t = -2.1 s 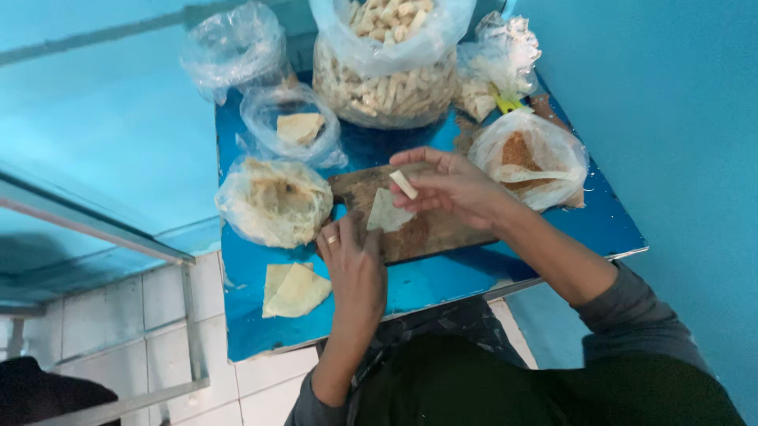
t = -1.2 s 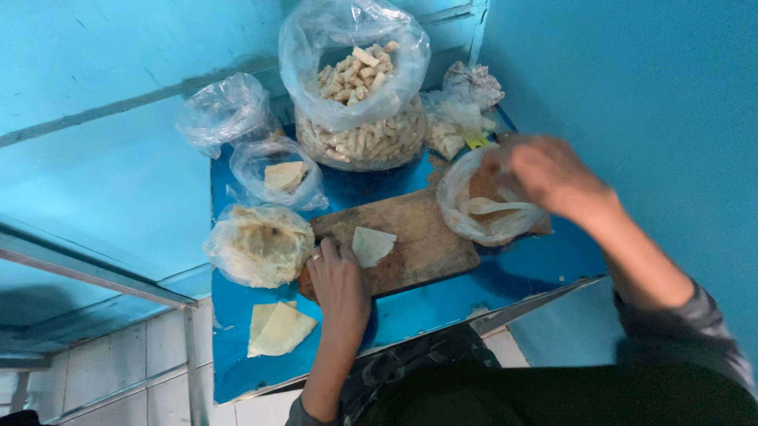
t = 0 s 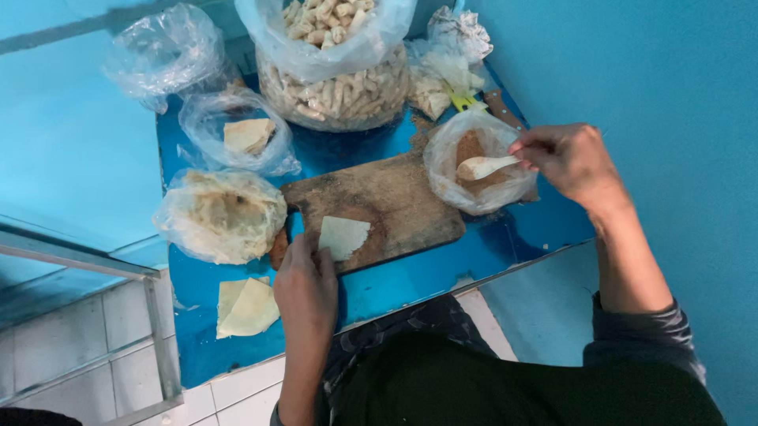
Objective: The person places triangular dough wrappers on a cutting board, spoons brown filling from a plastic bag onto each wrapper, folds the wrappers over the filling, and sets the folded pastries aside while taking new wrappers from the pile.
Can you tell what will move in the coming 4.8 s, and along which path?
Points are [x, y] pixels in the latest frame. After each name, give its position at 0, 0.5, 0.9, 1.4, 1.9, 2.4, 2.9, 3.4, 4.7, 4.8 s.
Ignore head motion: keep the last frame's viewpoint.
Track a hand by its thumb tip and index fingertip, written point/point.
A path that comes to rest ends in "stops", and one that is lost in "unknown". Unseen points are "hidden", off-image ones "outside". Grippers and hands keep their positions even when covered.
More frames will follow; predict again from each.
single dough wrapper: [342, 237] [349, 233] [353, 230] [352, 231] [353, 230] [352, 232] [358, 230] [356, 227] [352, 225] [350, 225]
white plastic spoon: [488, 166] [398, 200] [358, 223] [353, 221] [350, 221] [458, 154] [474, 172] stops
left hand: [324, 250]/[317, 238] [333, 247]/[318, 238] [333, 244]/[318, 229] [333, 244]/[317, 227] [332, 244]/[318, 230] [332, 247]/[322, 225] [343, 239]/[337, 215] [350, 262]/[351, 242] stops
right hand: [523, 150]/[517, 144] [436, 180]/[431, 175] [403, 214]/[384, 209] [403, 216]/[382, 209] [405, 220]/[385, 212] [492, 159]/[488, 152] [426, 192]/[427, 176] [373, 221]/[377, 214] [375, 229]/[365, 208] [375, 231]/[363, 213]

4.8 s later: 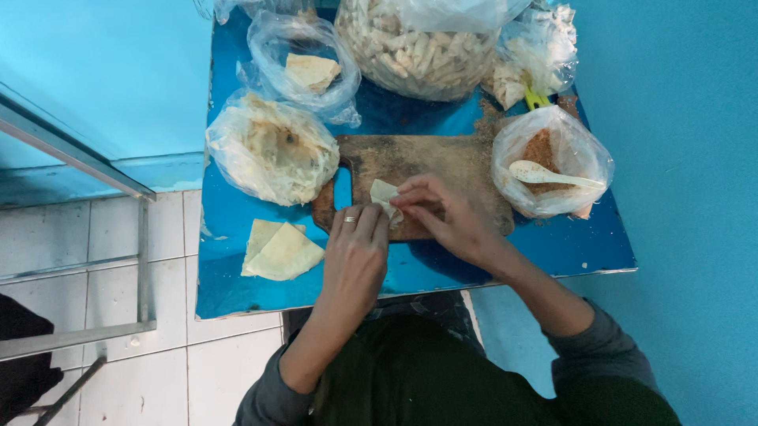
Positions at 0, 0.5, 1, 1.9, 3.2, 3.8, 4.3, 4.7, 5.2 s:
single dough wrapper: [385, 199] [385, 200] [384, 199] [377, 196] [373, 191] [377, 186] [372, 180] [372, 180] [399, 244]
left hand: [379, 242]/[382, 212] [377, 242]/[381, 212] [378, 242]/[381, 212] [375, 210]/[373, 203] [367, 206]/[369, 187] [366, 205]/[366, 188] [276, 240]/[251, 212] [220, 270]/[189, 253] [387, 254]/[385, 230]
right hand: [410, 211]/[402, 189] [411, 216]/[413, 185] [400, 208]/[408, 180] [386, 203]/[389, 183] [383, 196]/[388, 184] [388, 192]/[385, 178] [372, 163]/[368, 146] [375, 184]/[368, 159] [401, 234]/[382, 203]

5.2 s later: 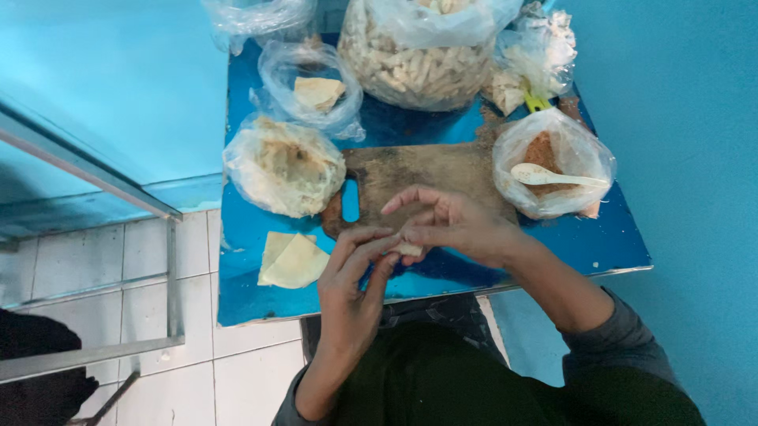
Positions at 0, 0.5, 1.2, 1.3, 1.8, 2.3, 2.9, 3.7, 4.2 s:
single dough wrapper: [406, 248] [413, 160] outside hidden hidden hidden hidden hidden hidden
stack of triangular dough wrappers: [293, 260] [293, 260] [293, 260] [293, 260] [293, 260] [293, 260] [295, 263] [325, 286] [541, 237]
left hand: [394, 259]/[391, 236] [336, 277]/[311, 245] [225, 270]/[192, 257] [231, 265]/[198, 250] [237, 261]/[204, 245] [219, 262]/[188, 248] [286, 269]/[260, 254] [307, 292]/[293, 265] [294, 275]/[275, 252]
right hand: [408, 240]/[388, 210] [433, 174]/[428, 133] outside outside outside [466, 0]/outside [472, 22]/outside [330, 289]/[320, 228] [536, 254]/[558, 229]

